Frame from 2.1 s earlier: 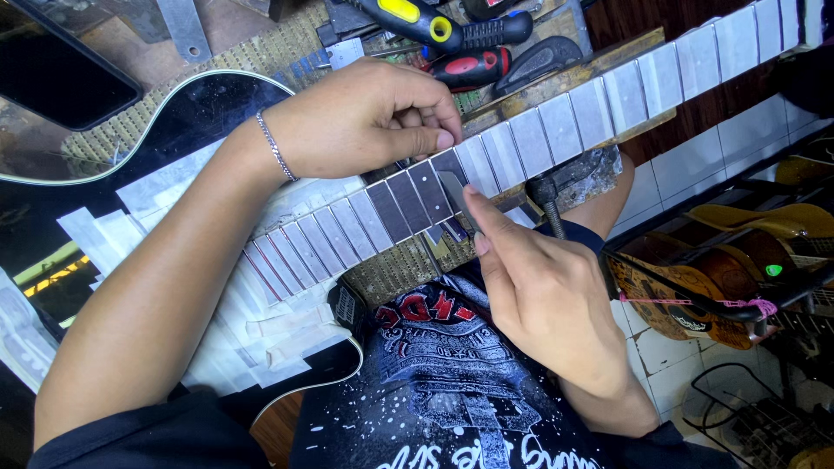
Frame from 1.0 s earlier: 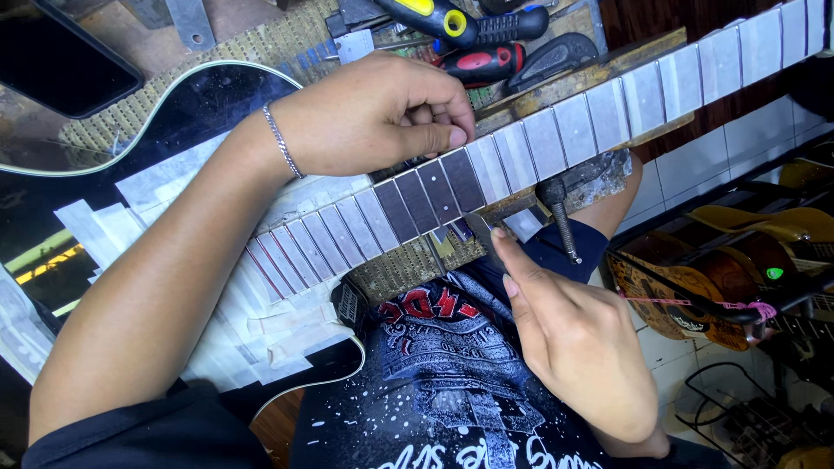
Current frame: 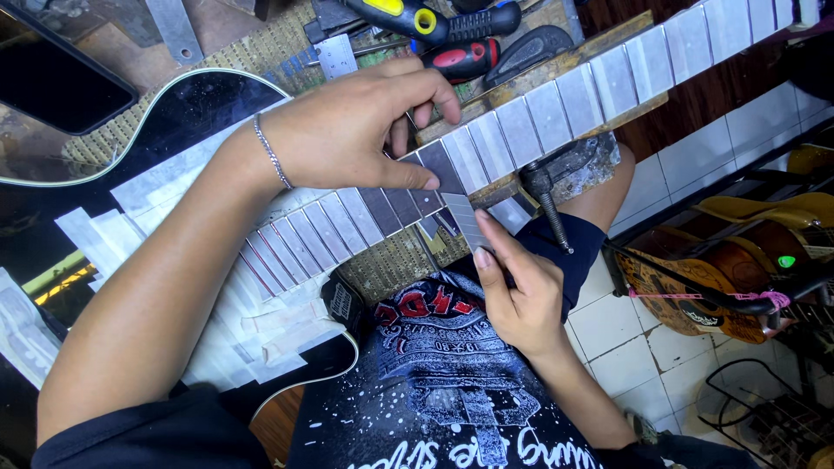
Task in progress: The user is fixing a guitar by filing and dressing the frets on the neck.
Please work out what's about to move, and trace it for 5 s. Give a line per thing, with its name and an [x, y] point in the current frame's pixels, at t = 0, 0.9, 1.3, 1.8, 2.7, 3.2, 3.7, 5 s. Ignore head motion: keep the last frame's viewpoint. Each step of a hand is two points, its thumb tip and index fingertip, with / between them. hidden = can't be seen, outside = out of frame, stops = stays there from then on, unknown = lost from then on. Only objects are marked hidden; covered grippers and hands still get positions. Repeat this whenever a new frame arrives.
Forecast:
flat metal fret file: [467, 224] [449, 201] [436, 179] [435, 184] [437, 182] [436, 182] [440, 184] [441, 175]
left hand: [430, 190]/[446, 129] [436, 170]/[436, 159] [427, 173]/[434, 157] [431, 177]/[431, 170] [435, 170]/[437, 154] [439, 167]/[441, 155] [430, 167]/[430, 156] [440, 153]/[442, 137]
right hand: [480, 257]/[485, 217] [447, 226]/[461, 187] [448, 221]/[454, 203] [446, 217]/[453, 202] [448, 221]/[445, 202] [453, 220]/[449, 205] [451, 222]/[455, 205] [455, 205]/[452, 192]

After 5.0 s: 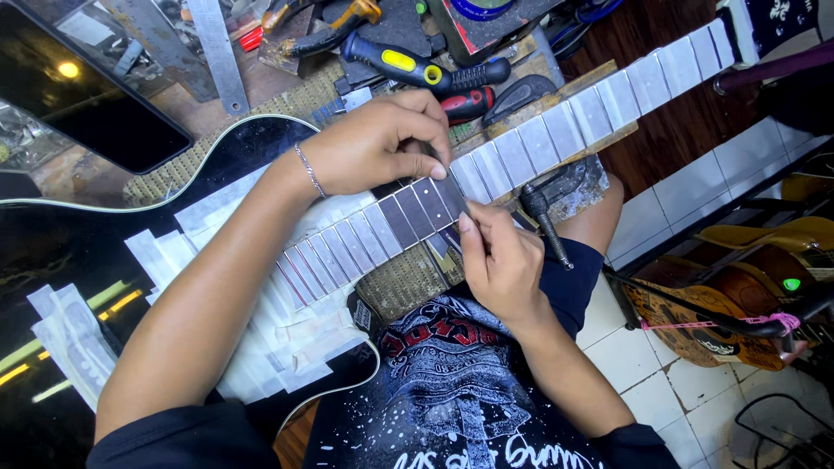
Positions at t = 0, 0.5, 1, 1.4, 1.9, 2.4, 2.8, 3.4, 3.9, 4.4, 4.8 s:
flat metal fret file: [451, 191] [448, 197] [449, 197] [446, 194] [449, 194] [445, 195] [447, 195] [445, 194] [451, 196] [452, 207] [448, 218]
left hand: [450, 172]/[451, 160] [445, 184]/[446, 172] [446, 182]/[446, 171] [445, 184]/[446, 172] [442, 166]/[441, 162] [444, 172]/[445, 164] [439, 168]/[442, 163] [442, 173]/[445, 166] [439, 166]/[444, 161] [441, 173]/[440, 161] [438, 171]/[424, 168]
right hand: [464, 216]/[461, 206] [460, 226]/[456, 207] [466, 223]/[458, 204] [463, 222]/[455, 204] [466, 222]/[460, 210] [457, 221]/[455, 211] [462, 220]/[457, 209] [461, 220]/[455, 208] [467, 220]/[460, 203] [461, 238]/[459, 199] [503, 282]/[504, 260]

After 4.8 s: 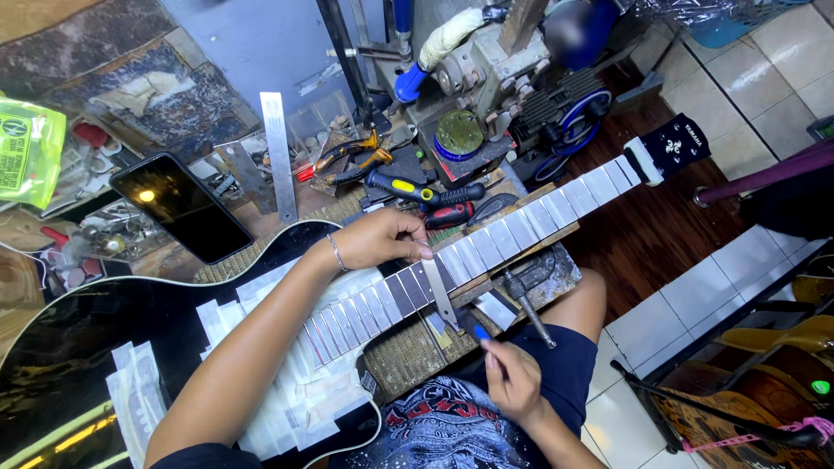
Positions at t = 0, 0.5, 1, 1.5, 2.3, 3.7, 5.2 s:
flat metal fret file: [439, 292] [442, 291] [440, 290] [440, 288] [445, 296] [433, 276] [434, 283]
small blue-handled tool: [477, 331] [472, 322] [466, 320] [458, 322] [455, 322] [455, 322] hidden
right hand: [491, 352]/[490, 333] [476, 349]/[474, 335] [467, 328]/[462, 318] [468, 323]/[463, 313] [478, 322]/[474, 299] [460, 302]/[441, 274] [457, 314]/[444, 279]

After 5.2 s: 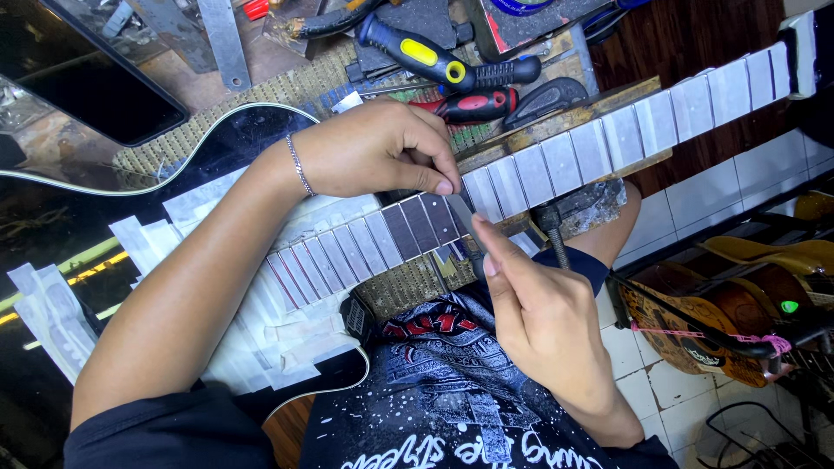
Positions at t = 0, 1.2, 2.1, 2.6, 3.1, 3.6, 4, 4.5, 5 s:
flat metal fret file: [467, 221] [474, 215] [471, 201] stops
left hand: [450, 195]/[458, 192] [456, 183]/[449, 171] [459, 170]/[456, 164] [457, 164]/[452, 168] [452, 159]/[451, 166] [451, 159]/[452, 164] [450, 155]/[456, 162] [451, 165]/[458, 162] [445, 167]/[454, 163]
right hand: [493, 267]/[483, 219] [483, 251]/[486, 207] [484, 230]/[482, 187] [488, 227]/[478, 184] [483, 226]/[477, 182] [482, 228]/[476, 185] [485, 222]/[479, 179] [480, 221]/[475, 178] [493, 226]/[482, 188]

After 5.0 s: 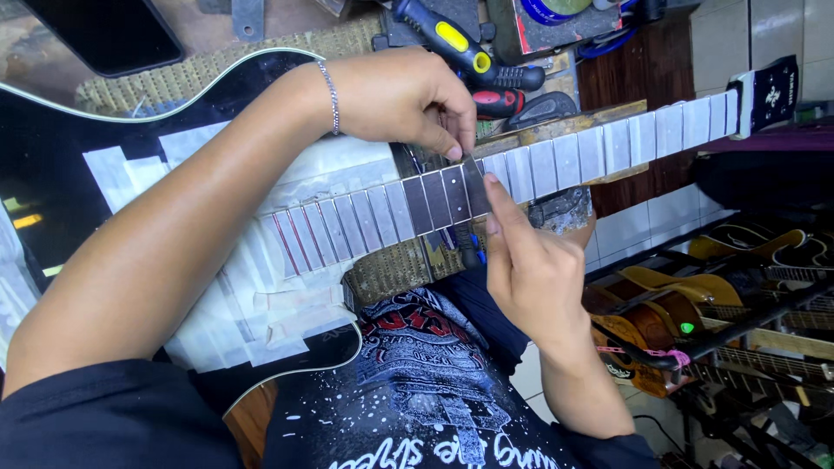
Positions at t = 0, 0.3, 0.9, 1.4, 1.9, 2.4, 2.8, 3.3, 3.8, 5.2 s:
flat metal fret file: [478, 189] [482, 187] [479, 184] [476, 186] [482, 196] [475, 192] [492, 246] [498, 194] [495, 186] [502, 192]
left hand: [455, 157]/[464, 154] [458, 161]/[470, 161] [458, 161]/[471, 163] [460, 167]/[470, 167] [460, 165]/[471, 164] [458, 165]/[469, 168] [459, 167]/[468, 167] [476, 163]/[472, 169] [475, 157]/[470, 163] [475, 169]/[479, 172]
right hand: [495, 220]/[493, 180] [518, 226]/[497, 188] [525, 221]/[493, 186] [517, 223]/[487, 188] [523, 243]/[493, 203] [516, 241]/[488, 190] [536, 301]/[504, 258] [524, 222]/[519, 182] [520, 210]/[508, 175] [526, 225]/[516, 184]

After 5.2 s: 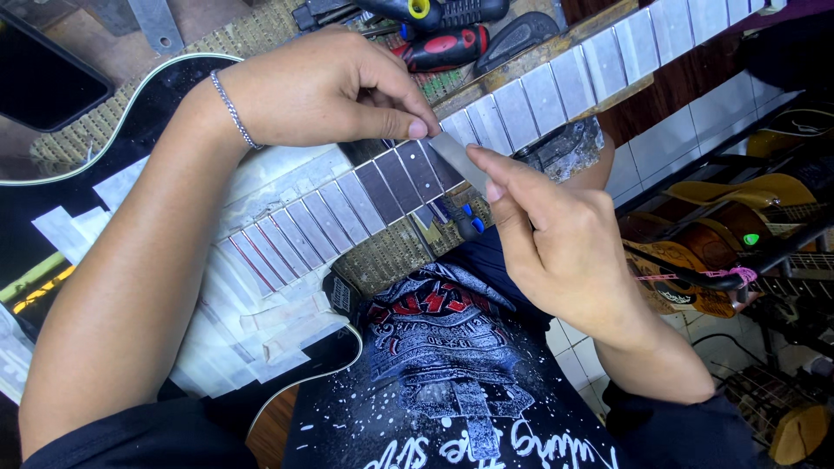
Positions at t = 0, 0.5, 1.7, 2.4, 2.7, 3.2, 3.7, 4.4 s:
flat metal fret file: [460, 162] [461, 172] [472, 182] [472, 183] [482, 181] [482, 182] [465, 186] [471, 219]
left hand: [426, 141]/[436, 141] [428, 137]/[434, 138] [425, 136]/[429, 135] [426, 139]/[433, 137] [425, 203]/[421, 111] [433, 197]/[454, 86] [408, 162]/[474, 85] [407, 163]/[470, 88]
right hand: [495, 193]/[475, 148] [499, 201]/[474, 157] [514, 215]/[490, 173] [514, 213]/[493, 178] [517, 209]/[501, 172] [511, 213]/[499, 175] [496, 219]/[482, 183] [517, 249]/[491, 213]

